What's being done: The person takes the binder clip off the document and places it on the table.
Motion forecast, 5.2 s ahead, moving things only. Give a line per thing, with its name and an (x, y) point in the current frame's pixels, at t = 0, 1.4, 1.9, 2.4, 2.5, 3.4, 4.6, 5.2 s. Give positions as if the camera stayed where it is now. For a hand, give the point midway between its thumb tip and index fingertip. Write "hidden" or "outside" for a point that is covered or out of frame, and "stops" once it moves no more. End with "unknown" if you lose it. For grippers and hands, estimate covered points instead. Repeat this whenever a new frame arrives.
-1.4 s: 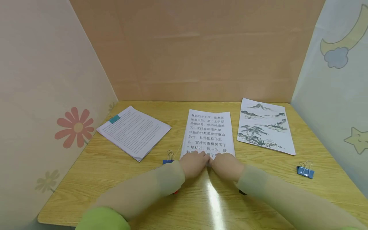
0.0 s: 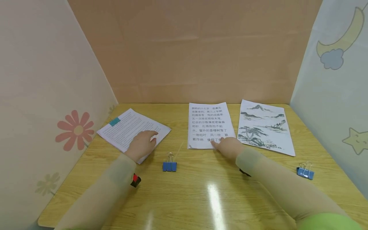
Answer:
paper stack with small printed text: (133, 131) (137, 136) (145, 143) (152, 149) (155, 151) (157, 152) (158, 153) (162, 144)
teal binder clip: (114, 121) (117, 120) (133, 121) (147, 122) (152, 124) (156, 125) (156, 123) (157, 111)
blue binder clip: (169, 166) (169, 166) (169, 166) (172, 178) (172, 184) (172, 192) stops
left hand: (159, 137) (111, 138) (123, 136) (135, 136) (139, 136) (143, 136) (144, 135) (135, 118)
right hand: (220, 146) (218, 147) (219, 147) (220, 147) (220, 146) (210, 140) (179, 119) (183, 108)

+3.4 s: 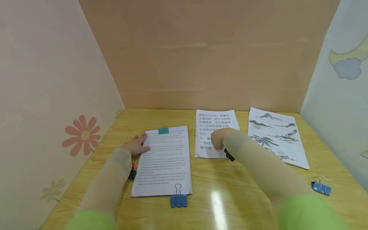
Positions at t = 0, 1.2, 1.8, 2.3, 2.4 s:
paper stack with small printed text: (164, 160) (165, 161) (170, 152) (184, 145) (187, 145)
teal binder clip: (163, 131) (164, 130) (166, 118) (181, 109) (185, 108)
left hand: (150, 142) (150, 141) (142, 124) (150, 120) (152, 119)
right hand: (219, 148) (187, 126) (192, 115) (208, 109) (211, 108)

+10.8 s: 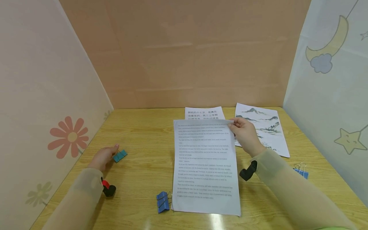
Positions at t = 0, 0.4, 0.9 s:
paper stack with small printed text: (205, 165) (206, 165) (193, 161)
left hand: (117, 148) (114, 151) (107, 143)
right hand: (231, 122) (231, 122) (216, 119)

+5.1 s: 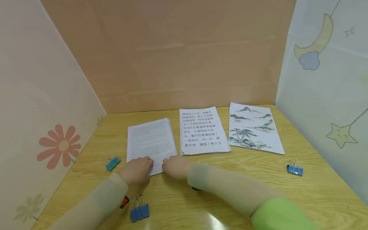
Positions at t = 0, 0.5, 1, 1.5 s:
paper stack with small printed text: (151, 144) (152, 139) (154, 135) (155, 131)
blue binder clip: (140, 213) (140, 213) (142, 203) (147, 176)
left hand: (150, 176) (151, 208) (147, 208) (151, 177)
right hand: (168, 172) (169, 164) (170, 159) (170, 154)

